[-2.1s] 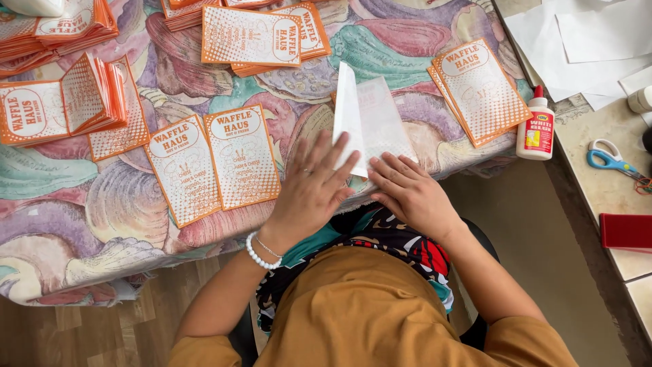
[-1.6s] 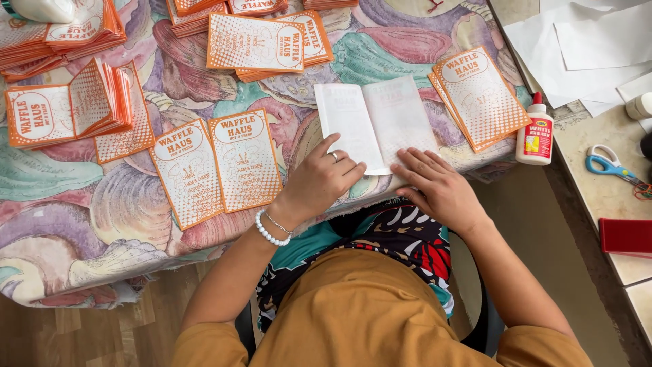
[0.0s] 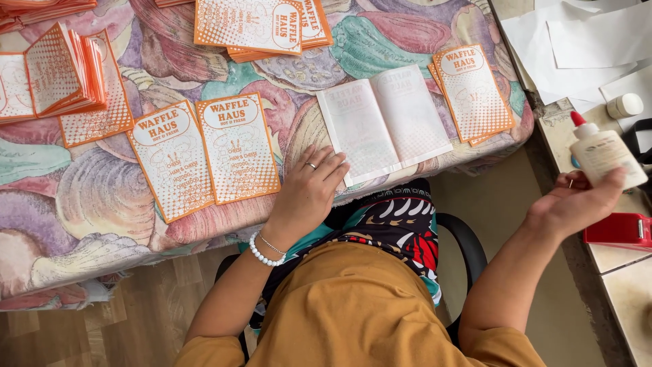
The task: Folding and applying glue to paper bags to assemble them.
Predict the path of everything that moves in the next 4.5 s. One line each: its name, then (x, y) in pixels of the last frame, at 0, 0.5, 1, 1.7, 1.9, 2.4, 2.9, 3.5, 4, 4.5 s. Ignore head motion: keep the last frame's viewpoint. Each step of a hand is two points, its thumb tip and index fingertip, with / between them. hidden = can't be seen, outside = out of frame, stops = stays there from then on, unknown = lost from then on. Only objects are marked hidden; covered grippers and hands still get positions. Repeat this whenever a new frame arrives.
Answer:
orange and white Waffle Haus paper bag: (384, 124) (369, 118) (365, 117) stops
white glue bottle with red tip: (605, 155) (516, 161) (425, 167) (390, 172) (404, 164) (396, 168) (395, 162) (402, 158) (414, 151) (442, 144)
left hand: (336, 178)/(348, 166) (334, 191)/(346, 170) (335, 192)/(343, 172) (338, 194)/(345, 180) (338, 195)/(346, 179) (336, 194)/(343, 178) stops
right hand: (620, 173)/(603, 159) outside (411, 167)/(433, 157) (385, 173)/(397, 164) (400, 163)/(414, 153) (400, 166)/(426, 168) (401, 155)/(412, 163) (409, 152)/(419, 155) (425, 145)/(436, 151) (453, 136)/(472, 135)

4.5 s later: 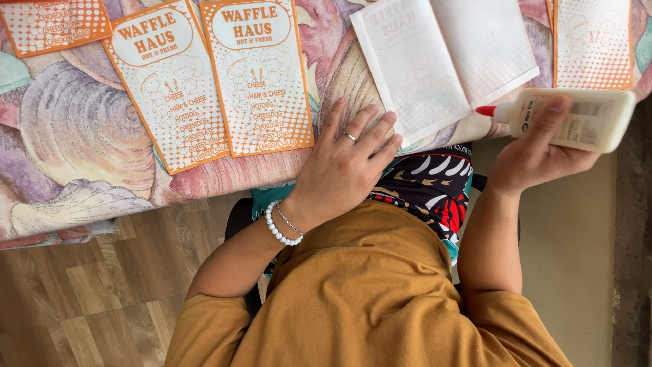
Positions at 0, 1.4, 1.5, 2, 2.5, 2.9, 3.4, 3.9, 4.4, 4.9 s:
orange and white Waffle Haus paper bag: (445, 53) (428, 32) (434, 38) (436, 46) (431, 45) stops
white glue bottle with red tip: (565, 118) (588, 142) (584, 139) (541, 141) (482, 137) (484, 138) (502, 131) (514, 127) (524, 126) (537, 123)
left hand: (384, 156)/(397, 138) (397, 115)/(409, 84) (424, 121)/(427, 85) (405, 123)/(410, 108) (400, 129)/(403, 107) stops
right hand: (563, 100)/(591, 101) (611, 135)/(589, 131) (606, 133)/(585, 128) (533, 129)/(546, 127) (458, 129)/(474, 120) (463, 128)/(490, 118) (483, 117)/(510, 111) (497, 115)/(522, 109) (512, 108)/(521, 117) (527, 106)/(541, 114)

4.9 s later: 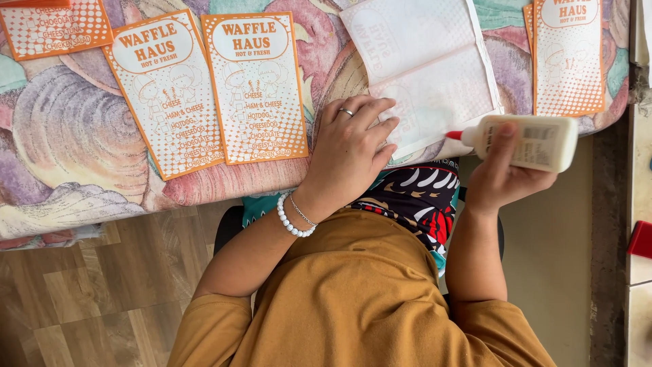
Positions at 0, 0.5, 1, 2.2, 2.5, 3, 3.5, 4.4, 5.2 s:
orange and white Waffle Haus paper bag: (422, 65) (425, 65) (424, 66) (427, 67) (432, 67) (451, 62) (457, 62) (518, 113) (514, 163)
white glue bottle with red tip: (522, 142) (532, 144) (543, 141) (563, 138) (597, 140) (645, 152) (650, 150) (626, 123) (626, 123)
left hand: (392, 144)/(396, 123) (394, 143)/(396, 124) (392, 145)/(395, 123) (394, 144)/(398, 123) (396, 144)/(400, 122) (406, 137)/(404, 118) (405, 95)/(389, 4) (490, 103)/(476, 42) (492, 175)/(484, 131)
right hand: (512, 125)/(525, 133) (521, 127)/(546, 132) (535, 125)/(566, 129) (555, 123)/(595, 126) (590, 125)/(614, 132) outside/(635, 141) (649, 153)/outside (648, 212)/outside (568, 144)/outside

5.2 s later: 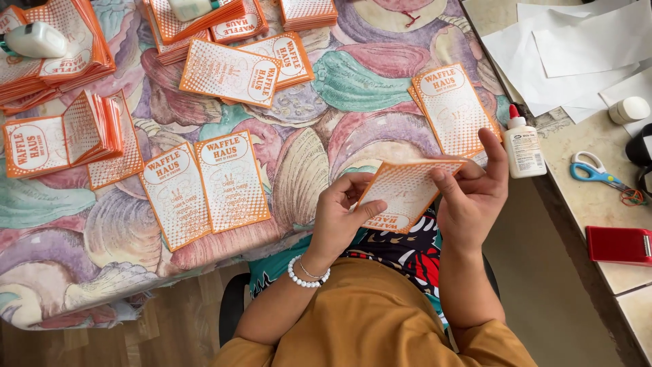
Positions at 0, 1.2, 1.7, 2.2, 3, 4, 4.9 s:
orange and white Waffle Haus paper bag: (404, 194) (387, 219) (356, 222) (352, 222) (359, 244) (365, 199) (372, 205)
left hand: (390, 205)/(376, 176) (359, 189)/(362, 187) (352, 196)/(356, 196) (327, 197)/(331, 196) (337, 224)/(321, 184) (322, 186)/(303, 212) (318, 195)/(323, 189)
right hand: (437, 172)/(488, 133) (438, 186)/(493, 158) (358, 195)/(366, 195) (369, 220)/(398, 155) (397, 211)/(435, 164) (413, 197)/(442, 144) (418, 178)/(452, 148)

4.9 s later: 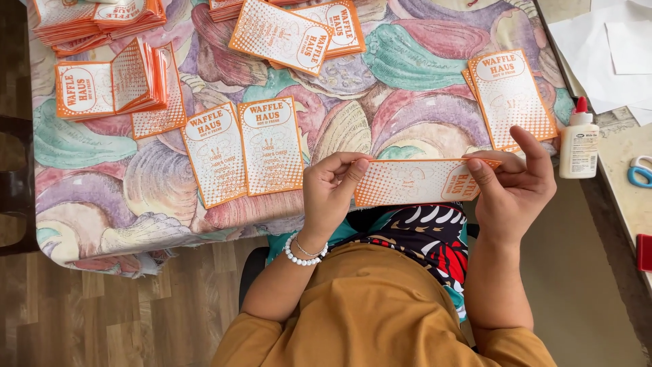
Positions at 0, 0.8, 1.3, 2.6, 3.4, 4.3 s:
orange and white Waffle Haus paper bag: (420, 181) (403, 166) (399, 166) (410, 172) (411, 170) (508, 104)
left hand: (366, 164)/(370, 160) (385, 180)/(382, 153) (386, 182)/(384, 150) (382, 180)/(384, 149) (382, 185)/(384, 150) (395, 180)/(389, 160)
right hand: (471, 159)/(514, 130) (415, 169)/(414, 151) (398, 161)/(385, 138) (458, 148)/(443, 127) (471, 151)/(464, 124) (547, 99)/(572, 81)

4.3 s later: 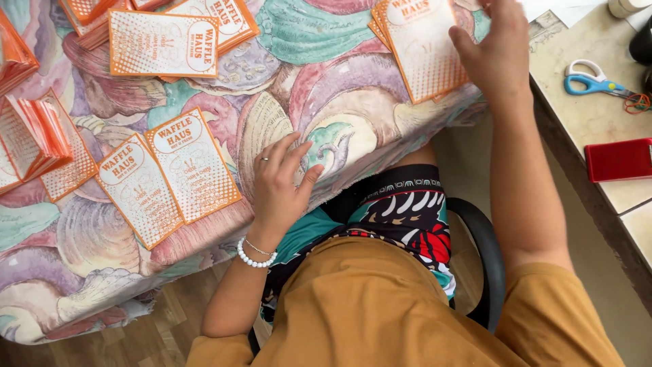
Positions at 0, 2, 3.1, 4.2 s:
orange and white Waffle Haus paper bag: (426, 43) (427, 30) stops
white glue bottle with red tip: hidden hidden (505, 161) (375, 101)
orange and white Waffle Haus paper bag: (193, 165) (198, 152) (351, 77) (337, 78)
left hand: (320, 165)/(311, 145) (240, 179)/(215, 169) (312, 109)/(297, 96) (307, 137)/(309, 119)
right hand: (457, 28)/(475, 1) (452, 149)/(454, 159) (515, 150)/(491, 149) (412, 67)/(375, 78)

